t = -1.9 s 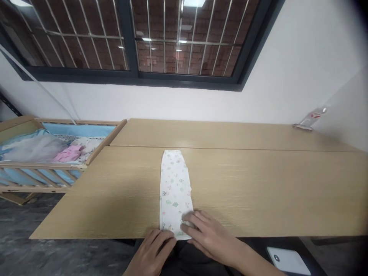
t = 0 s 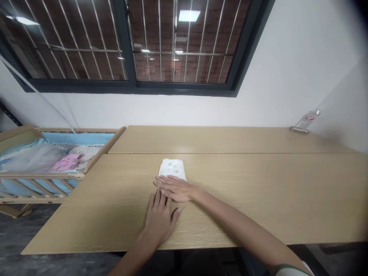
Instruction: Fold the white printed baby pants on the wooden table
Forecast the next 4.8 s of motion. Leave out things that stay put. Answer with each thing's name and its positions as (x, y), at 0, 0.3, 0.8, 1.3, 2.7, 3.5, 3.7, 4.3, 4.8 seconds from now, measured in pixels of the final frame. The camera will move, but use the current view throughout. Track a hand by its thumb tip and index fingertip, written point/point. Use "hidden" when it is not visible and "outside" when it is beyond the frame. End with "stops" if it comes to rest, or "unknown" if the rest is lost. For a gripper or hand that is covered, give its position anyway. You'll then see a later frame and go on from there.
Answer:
white printed baby pants: (173, 173) (173, 173) (173, 173) (174, 172) (174, 167) (174, 166) (176, 169) (177, 174) (173, 173)
left hand: (177, 207)/(171, 193) (177, 207)/(171, 190) (164, 195)/(168, 191) (165, 180)/(165, 178) (175, 172)/(169, 160) (165, 170)/(169, 164) (166, 168)/(167, 164) (171, 179)/(170, 172) (188, 193)/(182, 180)
right hand: (162, 193)/(154, 183) (167, 171)/(162, 162) (175, 169)/(172, 162) (181, 181)/(177, 178) (174, 172)/(175, 159) (183, 170)/(178, 161) (182, 163)/(184, 156) (182, 166)/(186, 161) (173, 171)/(166, 163)

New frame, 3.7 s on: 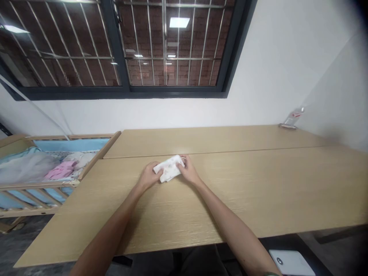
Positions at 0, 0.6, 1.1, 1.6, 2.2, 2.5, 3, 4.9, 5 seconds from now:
white printed baby pants: (169, 169) (171, 174) (166, 173) (166, 173) (166, 173) (166, 173) (165, 192) outside outside
left hand: (162, 169)/(162, 165) (166, 179)/(165, 173) (183, 193)/(177, 180) (186, 197)/(177, 184) (177, 184)/(172, 179) (164, 173)/(156, 176) (160, 184)/(158, 187) unknown
right hand: (177, 163)/(178, 156) (177, 167)/(180, 161) (168, 172)/(161, 164) (164, 176)/(158, 170) (171, 158)/(172, 152) (174, 158)/(173, 159) (167, 177)/(170, 173) outside/(112, 271) outside

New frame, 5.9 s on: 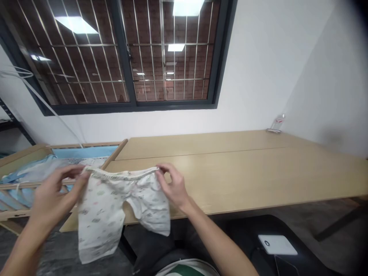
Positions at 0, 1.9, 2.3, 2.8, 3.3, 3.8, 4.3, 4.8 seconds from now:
white printed baby pants: (124, 197) (169, 176) (167, 177) (165, 177) (151, 182) (147, 187) (142, 181) (142, 181)
left hand: (95, 171)/(90, 164) (166, 167)/(165, 163) (208, 205)/(203, 206) (197, 196)/(197, 204) (155, 200)/(151, 214) (138, 212)/(134, 223) (151, 223)/(150, 208) (160, 229)/(156, 214)

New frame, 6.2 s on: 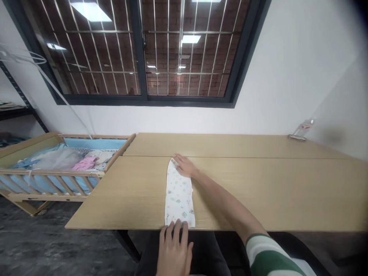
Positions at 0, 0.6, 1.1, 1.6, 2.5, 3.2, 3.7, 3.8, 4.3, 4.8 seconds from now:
white printed baby pants: (179, 195) (180, 198) (185, 199) (182, 183) (182, 187) (182, 187) (181, 185) (180, 182) (179, 174) (179, 174)
left hand: (190, 239)/(188, 222) (165, 231)/(177, 230) (172, 221)/(177, 215) (176, 165)/(177, 164) (188, 212)/(182, 199) (175, 203)/(177, 196) (172, 191)/(171, 190) (172, 193)/(171, 188) (170, 170)/(168, 172) (177, 172)/(174, 164)
right hand: (177, 165)/(173, 158) (193, 235)/(185, 228) (200, 217)/(191, 213) (187, 168)/(187, 165) (169, 197)/(162, 189) (181, 176)/(178, 169) (187, 196)/(183, 186) (188, 186)/(183, 183) (188, 170)/(189, 166) (178, 177)/(177, 165)

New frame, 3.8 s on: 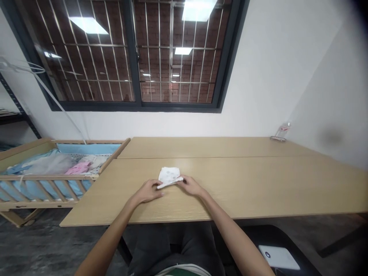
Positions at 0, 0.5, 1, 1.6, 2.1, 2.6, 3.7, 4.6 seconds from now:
white printed baby pants: (170, 177) (170, 172) (170, 172) (170, 172) (170, 172) (171, 170) (169, 176) (169, 176)
left hand: (163, 189)/(162, 185) (162, 169)/(160, 171) (168, 171)/(166, 163) (169, 175)/(163, 166) (167, 179)/(166, 168) (162, 170)/(160, 166) (176, 195)/(171, 185) (163, 179)/(157, 181)
right hand: (177, 181)/(174, 180) (178, 169)/(180, 165) (169, 175)/(168, 164) (172, 175)/(178, 164) (176, 179)/(174, 165) (176, 163)/(180, 158) (165, 185)/(161, 178) (175, 168)/(175, 166)

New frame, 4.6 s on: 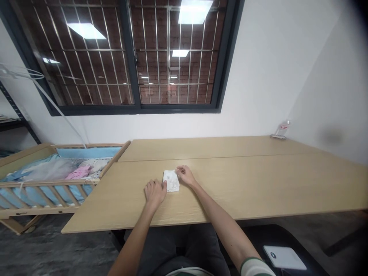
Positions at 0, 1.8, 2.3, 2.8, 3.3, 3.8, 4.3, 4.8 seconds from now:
white printed baby pants: (171, 181) (109, 268) (89, 269) (154, 191) (175, 189) (175, 189) (174, 179) (172, 179)
right hand: (176, 170)/(176, 168) (132, 265)/(131, 248) (127, 251)/(120, 250) (182, 165)/(177, 160) (189, 168)/(188, 166) (186, 173)/(182, 170) (184, 163)/(182, 163) (184, 161)/(185, 162)

